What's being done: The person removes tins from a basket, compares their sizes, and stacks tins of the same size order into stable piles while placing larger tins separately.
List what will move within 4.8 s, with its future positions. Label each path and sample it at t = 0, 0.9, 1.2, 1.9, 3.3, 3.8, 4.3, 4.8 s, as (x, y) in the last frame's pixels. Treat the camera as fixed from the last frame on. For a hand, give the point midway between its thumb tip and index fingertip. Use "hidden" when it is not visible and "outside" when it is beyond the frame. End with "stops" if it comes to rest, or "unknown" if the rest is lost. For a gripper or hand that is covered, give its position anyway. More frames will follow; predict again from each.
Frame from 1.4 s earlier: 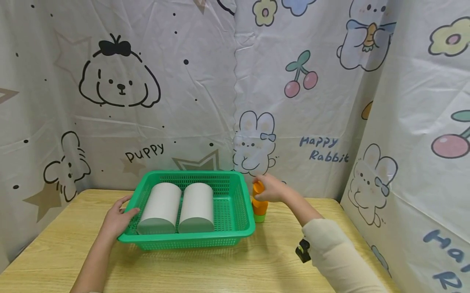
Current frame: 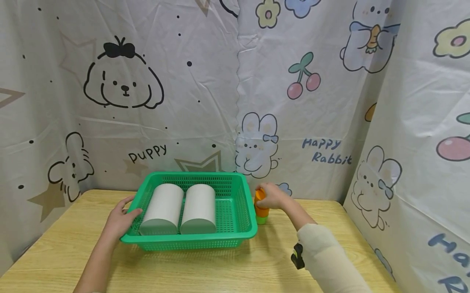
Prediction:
right hand: (256, 195) (256, 195) (256, 195) (255, 195) (235, 184) (216, 193) (209, 194) (206, 194)

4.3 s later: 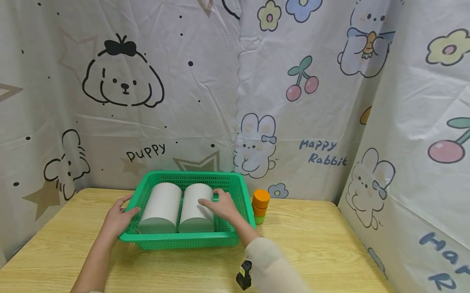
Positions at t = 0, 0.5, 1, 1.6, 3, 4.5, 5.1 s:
large white tin: (197, 208) (197, 208) (197, 208) (196, 208) (204, 196) (221, 200) (238, 205)
right hand: (208, 194) (204, 193) (202, 192) (203, 193) (208, 178) (226, 181) (241, 185)

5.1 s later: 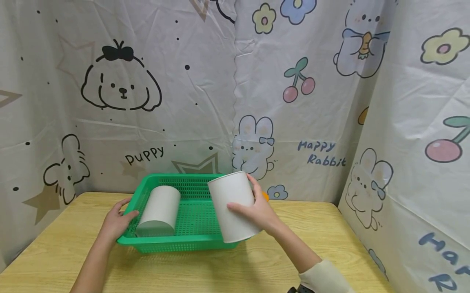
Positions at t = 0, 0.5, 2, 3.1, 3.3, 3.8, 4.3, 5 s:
large white tin: (235, 207) (248, 206) (293, 201) (301, 212) (298, 213) (294, 214) (290, 212) (289, 211)
right hand: (238, 186) (251, 186) (298, 183) (306, 197) (303, 199) (298, 201) (294, 200) (291, 204)

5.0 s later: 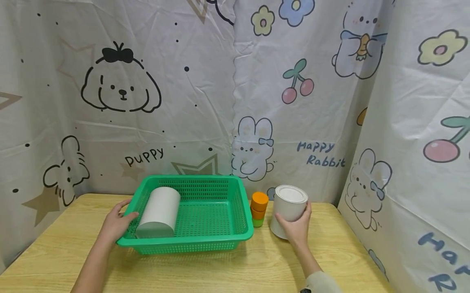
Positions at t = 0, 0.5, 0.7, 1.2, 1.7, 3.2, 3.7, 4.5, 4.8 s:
right hand: (291, 204) (288, 205) (287, 204) (286, 202) (286, 203) (280, 209) (262, 205) (228, 206) (217, 203)

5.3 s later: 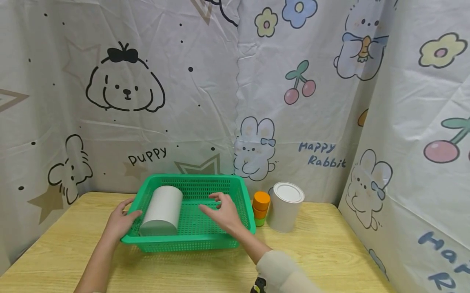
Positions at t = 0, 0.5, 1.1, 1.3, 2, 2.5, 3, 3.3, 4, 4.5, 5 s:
large white tin: (162, 211) (162, 211) (162, 211) (162, 211) (162, 210) (162, 210) (163, 210) (165, 208) (176, 205) (182, 200) (188, 197)
right hand: (205, 199) (189, 198) (179, 194) (174, 196) (171, 197) (170, 199) (171, 200) (173, 199) (184, 193) (188, 189) (194, 186)

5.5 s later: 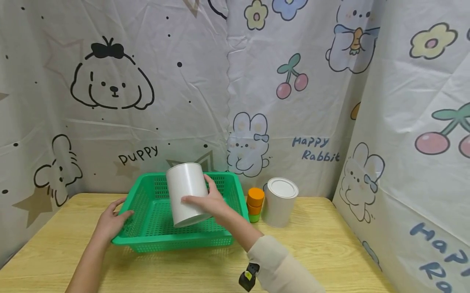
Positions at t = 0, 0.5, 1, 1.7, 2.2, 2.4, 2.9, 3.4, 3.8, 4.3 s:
large white tin: (188, 195) (190, 198) (201, 198) (219, 202) (235, 201) (242, 201) (255, 203) (268, 203) (281, 204) (292, 204)
right hand: (195, 184) (198, 186) (209, 186) (227, 190) (244, 190) (250, 190) (264, 192) (278, 193) (290, 196) (302, 195)

